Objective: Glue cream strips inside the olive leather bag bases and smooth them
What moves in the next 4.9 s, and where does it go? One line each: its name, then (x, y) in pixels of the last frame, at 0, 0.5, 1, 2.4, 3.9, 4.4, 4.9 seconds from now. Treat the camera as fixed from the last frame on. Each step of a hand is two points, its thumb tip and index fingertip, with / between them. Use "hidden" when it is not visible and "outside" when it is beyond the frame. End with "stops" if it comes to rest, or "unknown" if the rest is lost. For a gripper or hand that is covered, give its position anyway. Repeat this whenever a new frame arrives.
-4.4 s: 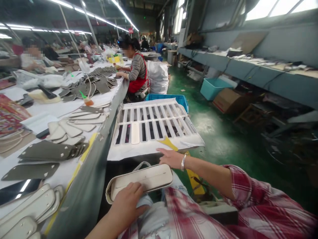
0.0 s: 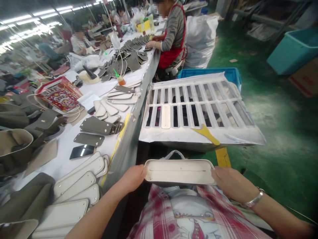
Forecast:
olive leather bag with cream base: (179, 172) (180, 173) (180, 172) (175, 175) (176, 174) (182, 179) (179, 178)
left hand: (147, 168)/(145, 176) (146, 167)/(145, 177) (149, 170)/(145, 177) (196, 194)/(201, 180) (150, 170)/(145, 171) (195, 166)/(204, 166) (194, 176)/(200, 170)
right hand: (218, 177)/(215, 180) (218, 177)/(211, 175) (217, 177)/(216, 180) (213, 174)/(219, 190) (207, 173)/(219, 177) (205, 165)/(203, 167) unknown

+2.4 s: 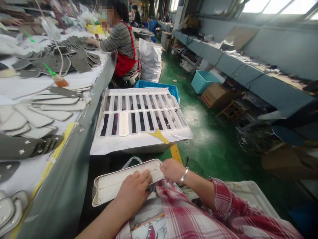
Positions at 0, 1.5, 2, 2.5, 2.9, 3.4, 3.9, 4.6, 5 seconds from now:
left hand: (148, 192)/(152, 177) (97, 186)/(91, 190) (145, 166)/(152, 164) (145, 175)/(151, 168) (127, 177)/(139, 173) (114, 180)/(126, 173) (95, 186)/(109, 177) (144, 194)/(145, 187) (147, 187)/(147, 188)
right hand: (160, 169)/(164, 180) (155, 169)/(164, 170) (153, 162)/(152, 165) unknown

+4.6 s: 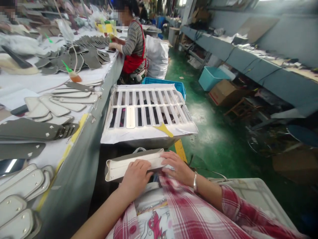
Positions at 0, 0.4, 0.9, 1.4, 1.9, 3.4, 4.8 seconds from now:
olive leather bag with cream base: (135, 167) (138, 166) (138, 165) (135, 162) (134, 160) (132, 161) (140, 159)
left hand: (150, 173)/(151, 168) (152, 168)/(152, 169) (152, 165)/(151, 168) (148, 163)/(147, 163) (141, 160)/(141, 163) (110, 172)/(111, 176) (153, 168)/(152, 150)
right hand: (165, 168)/(162, 165) (165, 164)/(163, 167) (162, 163)/(169, 172) (155, 161)/(152, 171) (148, 158)/(146, 169) (128, 168)/(122, 181) (169, 133)/(170, 131)

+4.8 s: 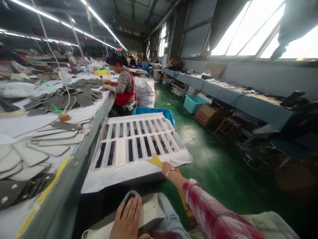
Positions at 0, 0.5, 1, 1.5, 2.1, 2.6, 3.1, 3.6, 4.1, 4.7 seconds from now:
olive leather bag with cream base: (127, 219) (126, 228) (126, 229) (127, 232) (127, 225) (125, 231) (123, 236) (127, 234) (131, 234) (134, 226)
yellow plastic scraper: (156, 161) (154, 161) (162, 173) (175, 193) (168, 195) (158, 198) (159, 201) (160, 206) (162, 213) (171, 210)
left hand: (143, 232)/(142, 202) (149, 228)/(143, 197) (151, 222)/(147, 195) (154, 218)/(160, 196) (148, 177)/(160, 195) (147, 177)/(159, 196) (147, 189)/(149, 199) (149, 194)/(150, 208) (155, 199)/(159, 204) (156, 196)/(160, 199)

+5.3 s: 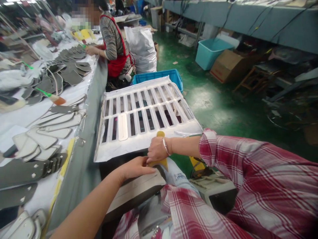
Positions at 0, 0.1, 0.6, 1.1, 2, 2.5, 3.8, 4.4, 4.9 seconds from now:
olive leather bag with cream base: (134, 191) (135, 190) (142, 193) (136, 188) (129, 192) (129, 197) (127, 195) (123, 192) (121, 187)
yellow plastic scraper: (160, 156) (160, 154) (170, 162) (175, 162) (149, 151) (158, 151) (169, 182) (165, 182) (164, 179)
left hand: (155, 171)/(157, 165) (159, 168)/(157, 167) (164, 171)/(161, 173) (159, 178)/(158, 162) (152, 180)/(153, 169) (161, 197)/(152, 166) (153, 183)/(157, 162) (150, 182)/(155, 162) (156, 184)/(154, 161)
right hand: (148, 162)/(154, 155) (147, 163)/(152, 157) (154, 168)/(160, 164) (165, 153)/(173, 157) (137, 145)/(148, 157) (153, 135)/(154, 150) (168, 184)/(170, 181) (165, 185)/(166, 183) (163, 183)/(162, 179)

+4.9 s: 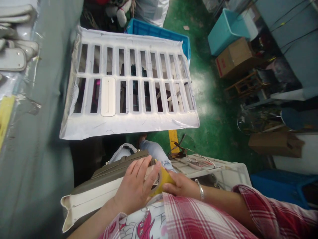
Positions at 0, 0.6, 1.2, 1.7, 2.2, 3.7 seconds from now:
olive leather bag with cream base: (109, 196) (114, 202) (112, 205) (114, 207) (111, 203) (117, 206)
yellow plastic scraper: (163, 179) (190, 180) (178, 171) (195, 178) (170, 168) (145, 157)
left hand: (156, 188)/(160, 164) (153, 194)/(150, 165) (153, 195)/(152, 171) (153, 197)/(154, 174) (151, 192)/(152, 171) (154, 215)/(144, 181)
right hand: (163, 187)/(158, 177) (180, 183)/(178, 186) (166, 173)/(162, 171) (183, 179)/(178, 176) (159, 174)/(156, 172) (137, 171)/(139, 171)

